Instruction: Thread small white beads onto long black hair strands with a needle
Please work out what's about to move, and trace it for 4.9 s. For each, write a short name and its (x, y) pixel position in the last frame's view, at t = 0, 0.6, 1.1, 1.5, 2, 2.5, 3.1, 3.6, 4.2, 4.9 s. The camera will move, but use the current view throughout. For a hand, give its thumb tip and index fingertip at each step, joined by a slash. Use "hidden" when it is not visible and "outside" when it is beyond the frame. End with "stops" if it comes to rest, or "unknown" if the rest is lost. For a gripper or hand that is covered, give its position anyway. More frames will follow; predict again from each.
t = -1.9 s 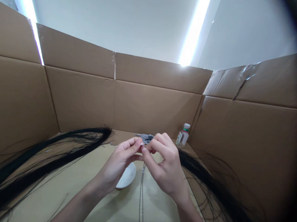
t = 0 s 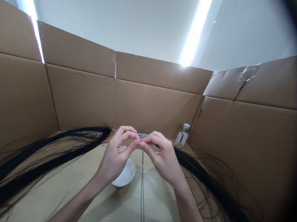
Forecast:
thin black doubled strand: (142, 173) (143, 172) (146, 170) (158, 174) (159, 186) (156, 184) (153, 183) (146, 185) (147, 187) (149, 188)
small white bead: hidden hidden hidden (137, 138) (139, 140) (140, 142) (141, 143) (141, 143) stops
left hand: (141, 139)/(140, 144) (135, 133)/(135, 134) (135, 169)/(134, 165) (137, 139)/(137, 142) (140, 138)/(142, 141) (142, 139)/(145, 142) (142, 140)/(143, 137) (141, 139)/(139, 136) stops
right hand: (140, 142)/(140, 148) (140, 138)/(138, 140) (144, 135)/(143, 136) (149, 139)/(148, 144) (150, 146)/(149, 154) (148, 145)/(146, 153) (144, 145)/(143, 152) (147, 147)/(151, 161) stops

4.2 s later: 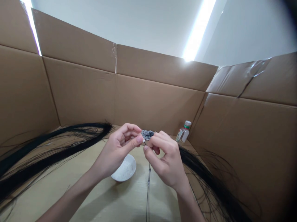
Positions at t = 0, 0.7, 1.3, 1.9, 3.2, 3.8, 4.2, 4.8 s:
thin black doubled strand: (148, 184) (151, 185) (152, 185) (152, 184) (149, 186) (151, 190) stops
right hand: (148, 146)/(155, 157) (148, 145)/(155, 158) (149, 145)/(155, 157) (149, 144)/(153, 157) (147, 145)/(152, 158) (147, 147)/(153, 161) (148, 149)/(155, 164) (148, 148)/(155, 161)

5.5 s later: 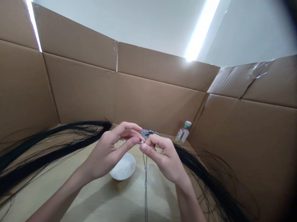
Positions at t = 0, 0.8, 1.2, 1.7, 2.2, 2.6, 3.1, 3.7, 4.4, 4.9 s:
thin black doubled strand: (146, 184) (143, 169) (144, 172) (148, 171) (150, 175) (153, 190) (152, 191) (155, 192) stops
small white bead: hidden hidden hidden hidden hidden (131, 143) (132, 146) (132, 149) stops
left hand: (140, 139)/(142, 134) (132, 127)/(134, 133) (134, 128)/(133, 134) (135, 154)/(131, 155) (131, 155)/(127, 160) (132, 142)/(134, 139) (134, 146)/(133, 144) (131, 148)/(127, 139) (132, 148)/(128, 138) (132, 148)/(130, 136)
right hand: (140, 144)/(146, 155) (139, 143)/(139, 147) (135, 137)/(135, 135) (145, 129)/(145, 131) (145, 130)/(146, 134) (140, 145)/(141, 153) (138, 149)/(142, 160) (137, 154)/(142, 163) stops

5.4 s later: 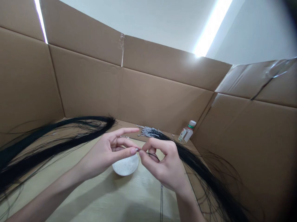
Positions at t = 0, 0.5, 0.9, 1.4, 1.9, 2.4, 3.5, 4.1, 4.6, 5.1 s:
thin black doubled strand: (161, 192) (156, 186) (151, 182) (151, 182) (150, 183) (150, 184) (149, 185) (142, 179) (142, 176) (150, 176)
small white bead: (137, 149) (135, 141) (136, 144) (136, 144) (136, 144) (136, 145) (137, 147) hidden hidden hidden
left hand: (139, 148)/(139, 131) (134, 140)/(130, 126) (136, 142)/(128, 126) (135, 143)/(128, 127) (135, 144)/(130, 128) (135, 143)/(128, 129) (136, 145)/(132, 130) (132, 139)/(120, 128) (131, 135)/(126, 123) (134, 164)/(129, 164)
right hand: (141, 153)/(146, 162) (140, 144)/(139, 150) (144, 146)/(145, 153) (143, 145)/(144, 153) (143, 147)/(144, 153) (144, 147)/(146, 155) (142, 148)/(142, 155) (136, 146)/(140, 152) (136, 138)/(137, 142) (147, 130)/(147, 134)

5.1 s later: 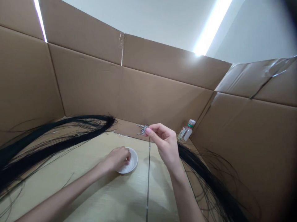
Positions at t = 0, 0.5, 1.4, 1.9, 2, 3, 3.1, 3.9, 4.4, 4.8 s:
thin black doubled strand: (149, 173) (159, 184) (152, 193) (151, 194) stops
left hand: (133, 162)/(128, 162) (140, 143)/(137, 142) (136, 144)/(136, 142) (136, 145)/(136, 142) (136, 145)/(136, 141) (136, 144)/(136, 140) (136, 144)/(136, 140) (135, 145)/(136, 143) (135, 144)/(135, 142) (137, 144)/(135, 142)
right hand: (146, 129)/(146, 132) (145, 144)/(148, 152) (142, 148)/(140, 155) (141, 149)/(139, 154) (141, 149)/(139, 154) (141, 149)/(139, 154) (142, 149)/(138, 153) (141, 149)/(138, 154) stops

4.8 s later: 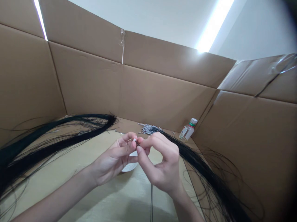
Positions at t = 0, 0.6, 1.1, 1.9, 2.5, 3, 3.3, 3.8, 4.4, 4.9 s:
right hand: (141, 148)/(140, 155) (141, 148)/(142, 156) (144, 148)/(139, 152) (143, 146)/(140, 152) (142, 149)/(136, 151) (142, 148)/(137, 152) (142, 148)/(136, 151) (144, 147)/(139, 155) (141, 145)/(136, 149) (141, 149)/(142, 158)

